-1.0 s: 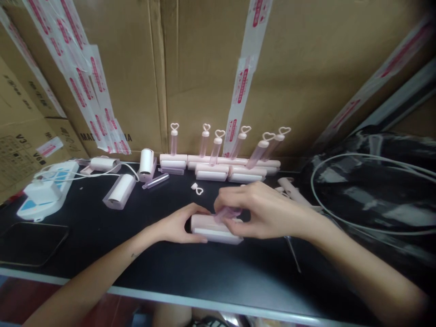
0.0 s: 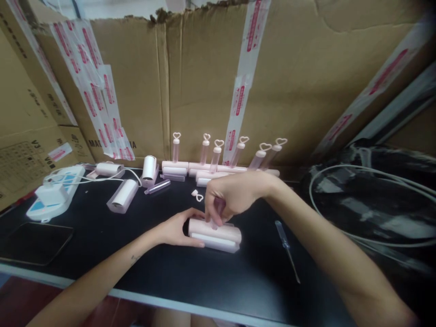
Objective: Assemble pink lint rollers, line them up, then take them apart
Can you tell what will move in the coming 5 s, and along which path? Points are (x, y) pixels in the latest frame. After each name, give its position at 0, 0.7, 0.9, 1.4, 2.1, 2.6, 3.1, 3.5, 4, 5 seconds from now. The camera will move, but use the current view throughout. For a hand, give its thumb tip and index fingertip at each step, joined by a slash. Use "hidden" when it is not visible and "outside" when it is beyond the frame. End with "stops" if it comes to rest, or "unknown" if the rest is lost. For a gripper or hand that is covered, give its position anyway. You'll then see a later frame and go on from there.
pink lint roller head with clear cover: (215, 235) (214, 238) (215, 239) (221, 246) (218, 243) (216, 243) stops
translucent pink handle tube: (219, 209) (222, 217) (222, 217) (228, 219) (224, 217) (224, 218) (223, 220) (223, 220) (225, 219) hidden
pink heart-loop cap: hidden (250, 204) (250, 204) (261, 186) (235, 204) (229, 201) (231, 206) (229, 207) (232, 200) (230, 198)
left hand: (203, 246)/(205, 218) (201, 248)/(204, 218) (203, 252)/(206, 197) (249, 221)/(230, 224) (237, 224)/(230, 225) (239, 224)/(228, 225) (236, 222)/(225, 228) (235, 226)/(226, 231) (235, 224)/(230, 226) (234, 227)/(226, 230)
right hand: (227, 221)/(219, 227) (236, 212)/(210, 180) (256, 188)/(240, 184) (253, 191)/(249, 179) (231, 209)/(223, 190) (224, 212)/(229, 212) (253, 191)/(228, 160) (220, 209)/(197, 192) (219, 204)/(221, 196) (219, 196)/(238, 211)

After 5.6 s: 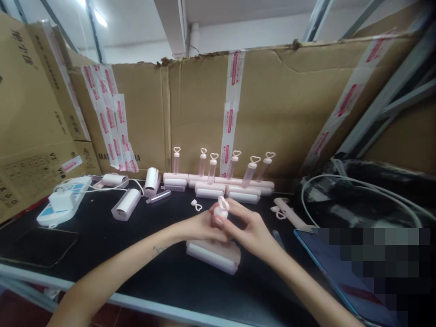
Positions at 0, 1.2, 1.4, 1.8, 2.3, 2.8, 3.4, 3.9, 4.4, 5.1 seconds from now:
pink lint roller head with clear cover: (214, 254) (179, 184) (177, 185) stops
pink heart-loop cap: (221, 208) (184, 146) (179, 149) (180, 158) stops
white adhesive roll: (128, 203) (128, 203) (128, 203) (127, 208) (125, 216) (202, 225) (224, 208) (222, 253) (205, 241) (196, 237)
clear pink roller cover: (121, 214) (121, 214) (121, 214) (121, 214) (122, 230) (203, 236) (210, 222) (202, 210) stops
translucent pink handle tube: (159, 196) (150, 201) (148, 207) (145, 221) (159, 227) (246, 242) (252, 240) stops
pink roller bracket: (292, 214) (292, 214) (292, 214) (292, 214) (292, 214) (292, 214) (292, 214) (292, 214) (283, 207) (235, 233)
round pink end plug: hidden hidden hidden hidden hidden hidden (213, 226) (204, 218) stops
round pink end plug: hidden hidden hidden hidden hidden hidden (199, 223) (192, 213) stops
left hand: (228, 244)/(228, 233) (180, 205)/(179, 199) (180, 207)/(175, 202) (166, 187)/(162, 187) (123, 225)/(126, 208) (192, 235)/(196, 209) (199, 228)/(193, 200) (222, 275)/(221, 238) (202, 257)/(205, 231) (196, 254)/(198, 230)
right hand: (216, 218)/(210, 211) (180, 153)/(184, 155) (175, 156)/(178, 156) (180, 170)/(184, 158) (168, 231)/(162, 222) (259, 240)/(254, 236) (240, 211)/(237, 199) (245, 218)/(239, 215) (275, 197)/(281, 196) (222, 210)/(212, 210)

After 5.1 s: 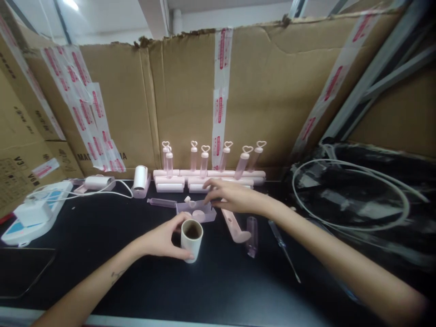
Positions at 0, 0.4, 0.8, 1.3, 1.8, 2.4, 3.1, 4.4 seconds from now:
white adhesive roll: (191, 240) (193, 236) (191, 236) (190, 238) (193, 230) (191, 226) (193, 230) (208, 230)
clear pink roller cover: (196, 212) (196, 212) (196, 212) (196, 212) (210, 216) (211, 216) (211, 216) hidden
round pink end plug: (198, 215) (200, 208) (187, 225) (190, 224) (194, 225) hidden hidden hidden
round pink end plug: (185, 215) (185, 215) (194, 213) (204, 211) (210, 209) (206, 196) (194, 218) hidden
left hand: (193, 258)/(194, 230) (198, 255)/(193, 225) (196, 254)/(192, 224) (192, 256)/(191, 219) (182, 207)/(196, 224) (198, 239)/(194, 216) (198, 249)/(193, 212) (218, 226)/(197, 202)
right hand: (217, 205)/(207, 206) (207, 210)/(196, 206) (199, 233)/(185, 223) (198, 242)/(181, 226) (211, 215)/(208, 215) (208, 193)/(207, 197) (208, 198)/(202, 195) (221, 211)/(211, 207)

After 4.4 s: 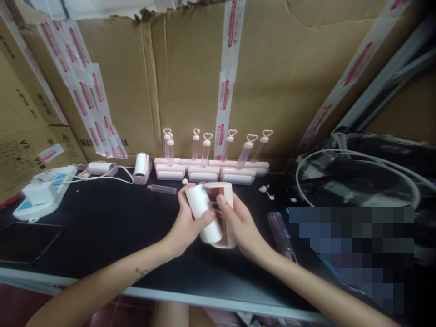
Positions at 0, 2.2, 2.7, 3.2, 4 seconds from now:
white adhesive roll: (204, 213) (210, 196) (216, 196) (205, 216) (198, 222)
clear pink roller cover: hidden hidden (208, 213) (206, 226) (201, 227)
pink roller bracket: (226, 214) (219, 187) (218, 182) (200, 204) (193, 211)
right hand: (217, 195)/(209, 192) (216, 199)/(212, 180) (228, 186)/(221, 177) (214, 208)/(202, 203) (210, 220)/(200, 211)

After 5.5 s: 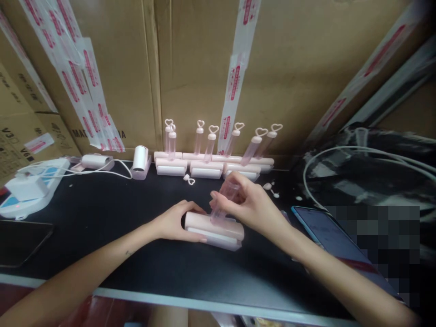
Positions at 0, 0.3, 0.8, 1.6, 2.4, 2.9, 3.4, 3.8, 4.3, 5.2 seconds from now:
pink heart-loop cap: (189, 180) (189, 180) (189, 180) hidden hidden (220, 175) (214, 200) (228, 179) (226, 178) (194, 138)
white adhesive roll: (213, 235) (213, 235) (203, 236) (203, 238) (196, 247) (195, 247) (197, 234) (195, 233) (195, 233) (189, 189)
clear pink roller cover: (214, 243) (214, 242) (204, 244) (203, 246) (194, 259) (194, 259) (195, 239) (193, 237) (191, 237) (190, 194)
translucent pink handle tube: (287, 225) (287, 225) (287, 225) (287, 225) (287, 225) (287, 225) hidden hidden hidden (295, 234)
translucent pink handle tube: (225, 200) (222, 201) (206, 204) (213, 202) hidden hidden hidden hidden hidden (185, 163)
pink roller bracket: (215, 224) (213, 224) (204, 225) (213, 228) (209, 237) (210, 238) (206, 227) (207, 224) (205, 225) (191, 181)
left hand: (204, 242)/(204, 216) (204, 241)/(200, 217) (189, 243)/(197, 210) (222, 205)/(215, 212) (222, 212)/(218, 207) (229, 203)/(224, 190) (222, 202)/(228, 195) (226, 201)/(238, 191) (223, 201)/(227, 192) (186, 194)/(183, 177)
right hand: (213, 196)/(227, 197) (209, 202)/(226, 204) (189, 185)/(188, 177) (214, 182)/(211, 186) (207, 181)/(209, 188) (195, 178)/(183, 183) (189, 191)/(169, 189) (199, 183)/(182, 195) (190, 183)/(179, 196) (278, 205)/(281, 209)

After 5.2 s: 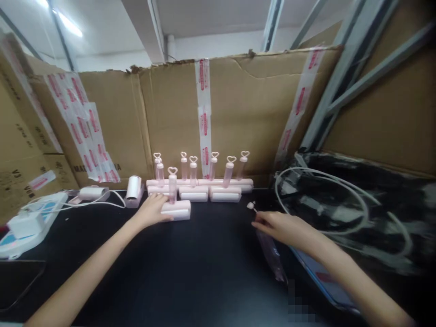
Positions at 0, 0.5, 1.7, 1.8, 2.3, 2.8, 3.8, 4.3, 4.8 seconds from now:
white adhesive roll: (176, 213) (173, 203) stops
clear pink roller cover: (176, 218) (172, 207) stops
translucent pink handle tube: (269, 250) (259, 227) (259, 226) (259, 226) (249, 214) (237, 216) (233, 214) stops
white adhesive roll: (134, 188) (138, 184) (202, 226) (206, 220) (195, 202) (179, 220) (164, 219) (179, 233) (178, 234)
clear pink roller cover: (134, 202) (136, 200) (209, 240) (212, 233) (202, 222) stops
pink roller bracket: hidden hidden (220, 222) (221, 216) (218, 204) (193, 227) (201, 264) (209, 268) (209, 268)
round pink end plug: hidden hidden hidden hidden hidden hidden (190, 245) (205, 251) (175, 221)
left hand: (175, 218)/(172, 202) (150, 189)/(134, 167) (194, 255)/(204, 207) (200, 247)/(207, 204) (204, 212)/(198, 187) (187, 230)/(183, 207) (172, 219)/(168, 210) (188, 239)/(184, 225) (189, 240)/(185, 222)
right hand: (255, 223)/(259, 227) (257, 227)/(251, 222) unknown

